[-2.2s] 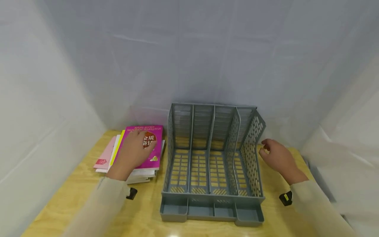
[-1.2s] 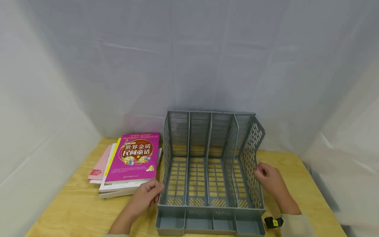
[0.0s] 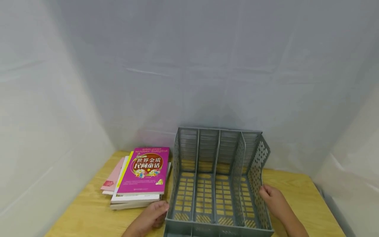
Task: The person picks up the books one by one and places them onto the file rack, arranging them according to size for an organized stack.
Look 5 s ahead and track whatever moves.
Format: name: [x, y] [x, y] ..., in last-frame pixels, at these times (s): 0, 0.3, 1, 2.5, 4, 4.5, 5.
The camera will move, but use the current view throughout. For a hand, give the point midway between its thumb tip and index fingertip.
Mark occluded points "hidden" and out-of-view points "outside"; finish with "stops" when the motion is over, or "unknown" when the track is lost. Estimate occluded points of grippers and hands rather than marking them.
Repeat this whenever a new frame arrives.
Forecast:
magenta paperback book: [146, 170] [146, 170] [146, 170] [146, 170] [144, 167] [138, 171] [132, 160]
left hand: [162, 207] [162, 206] [165, 203] [123, 176] [121, 176] [114, 177] [113, 157]
right hand: [255, 189] [257, 190] [262, 196] [258, 202] [261, 194] stops

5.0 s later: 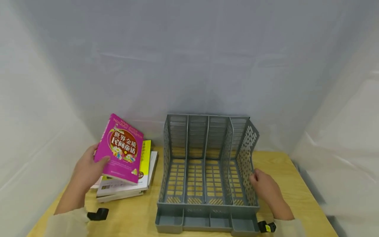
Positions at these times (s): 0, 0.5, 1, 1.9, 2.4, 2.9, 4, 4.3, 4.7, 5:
magenta paperback book: [121, 148] [123, 151] [106, 151] [100, 138] [83, 150] [150, 156] [180, 164] [179, 165] [179, 160] [182, 161]
left hand: [101, 147] [120, 164] [114, 169] [116, 149] [115, 153] [160, 162] [179, 175] [177, 156] [178, 152] [181, 158]

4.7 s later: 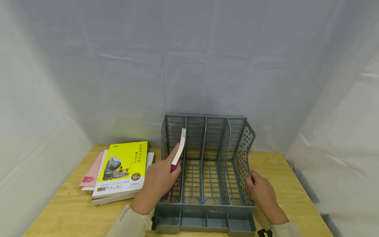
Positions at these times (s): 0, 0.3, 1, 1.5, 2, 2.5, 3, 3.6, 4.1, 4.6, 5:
yellow and white paperback book: [123, 167] [123, 167] [123, 167] [123, 167] [123, 167] [123, 167] [123, 167] [123, 158] [118, 156] [112, 154] [100, 125]
left hand: [176, 153] [179, 158] [160, 166] [159, 179] [158, 178] [123, 165] [108, 167] [106, 167] unknown

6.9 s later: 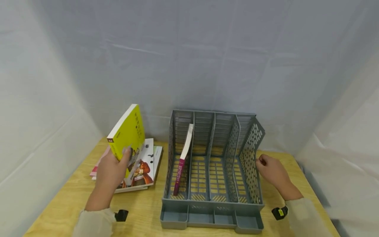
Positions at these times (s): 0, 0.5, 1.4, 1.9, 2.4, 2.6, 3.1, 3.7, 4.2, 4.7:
yellow and white paperback book: [130, 142] [129, 142] [126, 145] [131, 142] [136, 139] [137, 144] [168, 142] [186, 155] [186, 156] [179, 158]
left hand: [125, 146] [124, 147] [122, 150] [126, 150] [130, 147] [131, 151] [163, 154] [182, 158] [181, 162] [168, 160]

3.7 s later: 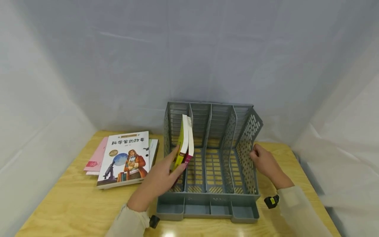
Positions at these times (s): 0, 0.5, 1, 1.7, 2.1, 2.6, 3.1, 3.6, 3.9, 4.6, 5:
left hand: [178, 152] [177, 156] [164, 154] [161, 160] [161, 160] [160, 160] [159, 161] [160, 160] [160, 158] [107, 161] [107, 161]
right hand: [246, 152] [246, 152] [247, 154] [246, 154] [246, 154] [247, 154] [247, 154] [246, 158] [246, 162] [244, 163] [242, 162]

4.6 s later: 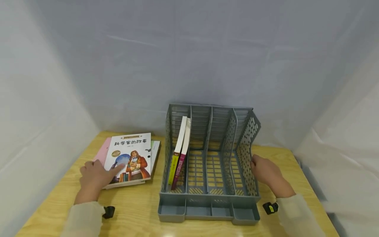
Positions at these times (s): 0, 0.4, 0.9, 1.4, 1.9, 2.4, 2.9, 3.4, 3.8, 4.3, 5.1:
white book with scientist illustration: [127, 159] [128, 159] [130, 168] [128, 171] [130, 170] [126, 149] [122, 125] [132, 137] [128, 140] [137, 139] [135, 138]
left hand: [109, 161] [110, 161] [110, 165] [103, 165] [110, 164] [106, 149] [106, 139] [133, 163] [133, 164] [137, 157] [136, 157]
right hand: [245, 165] [242, 164] [242, 165] [243, 164] [243, 163] [244, 165] [245, 166] [245, 166] [245, 166] [249, 162] [245, 152]

